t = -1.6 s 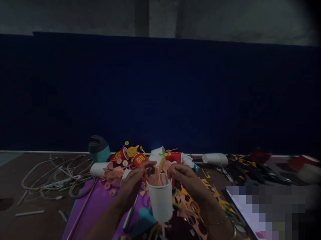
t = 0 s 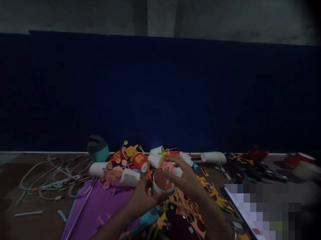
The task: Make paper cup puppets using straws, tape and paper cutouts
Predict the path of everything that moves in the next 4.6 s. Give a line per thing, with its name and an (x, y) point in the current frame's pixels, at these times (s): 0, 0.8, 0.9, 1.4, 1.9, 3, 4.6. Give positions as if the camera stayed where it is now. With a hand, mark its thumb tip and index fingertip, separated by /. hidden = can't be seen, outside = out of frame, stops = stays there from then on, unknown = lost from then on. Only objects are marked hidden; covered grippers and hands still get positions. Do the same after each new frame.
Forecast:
white paper cup puppet with orange cutouts and straw: (163, 185) (159, 184) (159, 183) (157, 180) (162, 182) (126, 209) (120, 212)
left hand: (168, 196)/(164, 174) (166, 191)/(163, 168) (165, 189)/(157, 164) (160, 181)/(150, 157) (168, 190)/(151, 161) (129, 199)/(122, 178) (154, 221)/(164, 215)
right hand: (165, 171)/(163, 161) (160, 179)/(155, 176) (165, 176)/(159, 163) (168, 167)/(165, 161) (163, 169)/(167, 174) (164, 189)/(163, 187) (184, 177)/(180, 170)

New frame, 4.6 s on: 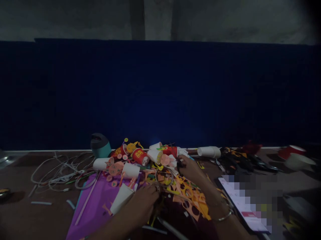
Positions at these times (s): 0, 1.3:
orange paper scrap with round holes: (190, 195) (198, 200)
left hand: (152, 205)/(161, 200) (133, 212)/(135, 203)
right hand: (180, 169)/(176, 162) (160, 190)/(157, 179)

